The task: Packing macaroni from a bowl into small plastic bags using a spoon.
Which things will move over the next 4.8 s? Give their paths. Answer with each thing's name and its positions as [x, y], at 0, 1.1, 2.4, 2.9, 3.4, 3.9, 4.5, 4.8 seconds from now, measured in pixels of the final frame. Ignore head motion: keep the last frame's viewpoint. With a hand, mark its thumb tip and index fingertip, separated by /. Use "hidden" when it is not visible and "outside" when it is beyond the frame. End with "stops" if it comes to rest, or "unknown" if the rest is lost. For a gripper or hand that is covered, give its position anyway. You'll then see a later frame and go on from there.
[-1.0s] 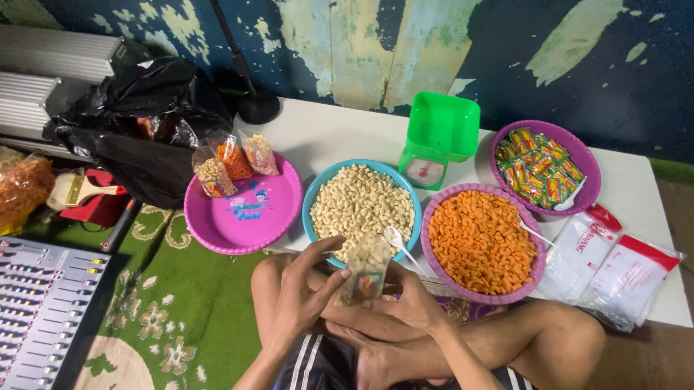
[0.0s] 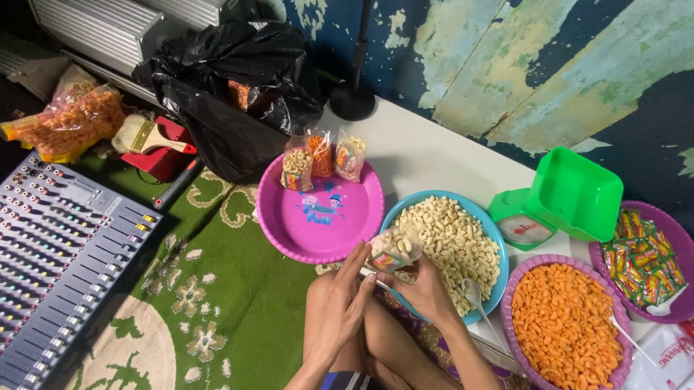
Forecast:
small bag of white macaroni: [394, 249] [370, 175] [370, 176] [370, 176] [371, 176] [371, 177] [348, 153] [348, 153]
left hand: [376, 277]/[372, 243] [363, 185]/[355, 165] [362, 195]/[352, 174] [366, 196]/[356, 176] [368, 195]/[354, 174] [344, 198]/[335, 179] [274, 228]/[257, 210] [286, 239]/[256, 226]
right hand: [376, 276]/[384, 249] [362, 191]/[379, 181] [371, 196]/[388, 171] [370, 197]/[385, 174] [370, 200]/[389, 173] [368, 196]/[394, 169] [344, 263]/[348, 247] [356, 250]/[366, 236]

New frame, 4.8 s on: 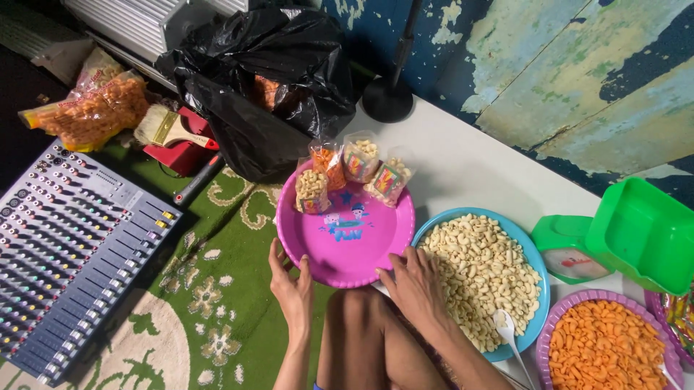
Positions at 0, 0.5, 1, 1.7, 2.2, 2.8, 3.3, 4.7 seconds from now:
small bag of white macaroni: [311, 191] [311, 191] [305, 194] [308, 200] [368, 200] [364, 184] [359, 181] [357, 185]
small bag of orange macaroni: [327, 166] [327, 166] [327, 166] [327, 166] [327, 166] [327, 166] [327, 166] [303, 159]
left hand: [305, 258]/[274, 239] [296, 265]/[271, 250] [303, 219]/[286, 186] [304, 222]/[293, 199] [357, 221]/[352, 190] [351, 203]/[350, 176] [346, 197]/[345, 172] [327, 188]/[303, 161]
right hand: [379, 272]/[390, 257] [385, 238]/[389, 219] [321, 221]/[330, 193] [322, 225]/[328, 203] [366, 220]/[381, 201] [357, 206]/[375, 193] [357, 203]/[373, 193] [339, 231]/[339, 224]

